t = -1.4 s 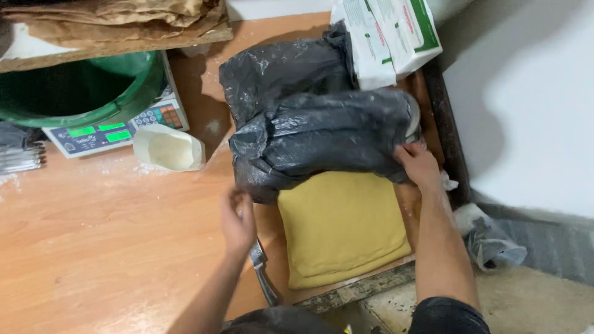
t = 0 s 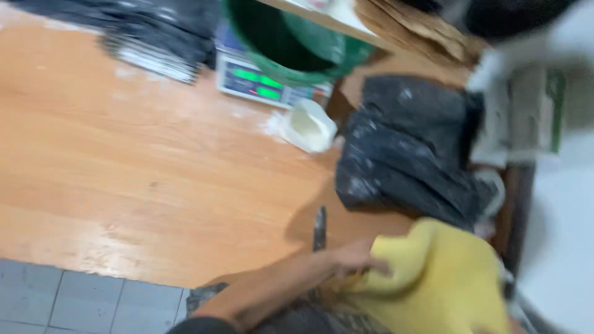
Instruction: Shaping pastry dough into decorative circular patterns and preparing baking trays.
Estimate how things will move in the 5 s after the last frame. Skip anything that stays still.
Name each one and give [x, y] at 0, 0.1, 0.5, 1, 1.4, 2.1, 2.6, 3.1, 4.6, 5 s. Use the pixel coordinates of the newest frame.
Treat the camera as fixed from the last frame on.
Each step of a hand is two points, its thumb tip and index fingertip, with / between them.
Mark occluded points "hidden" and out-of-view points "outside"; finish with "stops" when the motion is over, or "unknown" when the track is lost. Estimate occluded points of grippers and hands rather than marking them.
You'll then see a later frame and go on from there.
folded yellow dough slab: [436, 281] [424, 276] [180, 222] [165, 200] [155, 188] [154, 187] [147, 193] [152, 207] [149, 202] [141, 200]
left hand: [387, 268]/[392, 258] [329, 281]/[346, 259] [91, 286]/[95, 261] [120, 151]/[109, 124] [125, 145]/[134, 124] [138, 134]/[141, 116] [132, 160]/[128, 132] [132, 180]/[121, 146] [83, 189]/[57, 166] [80, 199]/[78, 196]

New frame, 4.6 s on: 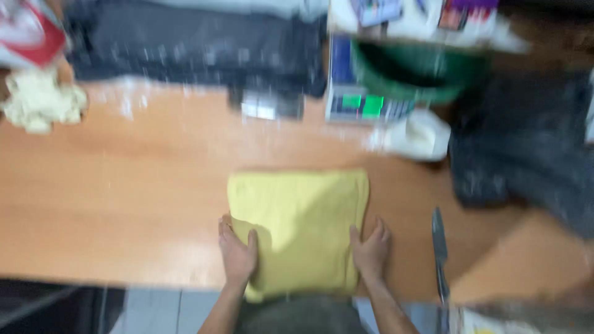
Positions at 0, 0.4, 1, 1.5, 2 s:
folded yellow dough slab: [299, 232] [298, 236] [300, 234] [306, 207] [302, 241]
left hand: [254, 237]/[224, 222] [268, 248]/[254, 245] [276, 248]/[250, 220] [267, 256]/[247, 244] [263, 264]/[247, 260]
right hand: [351, 234]/[378, 221] [330, 248]/[344, 236] [327, 240]/[346, 212] [362, 254]/[378, 256] [355, 267]/[378, 255]

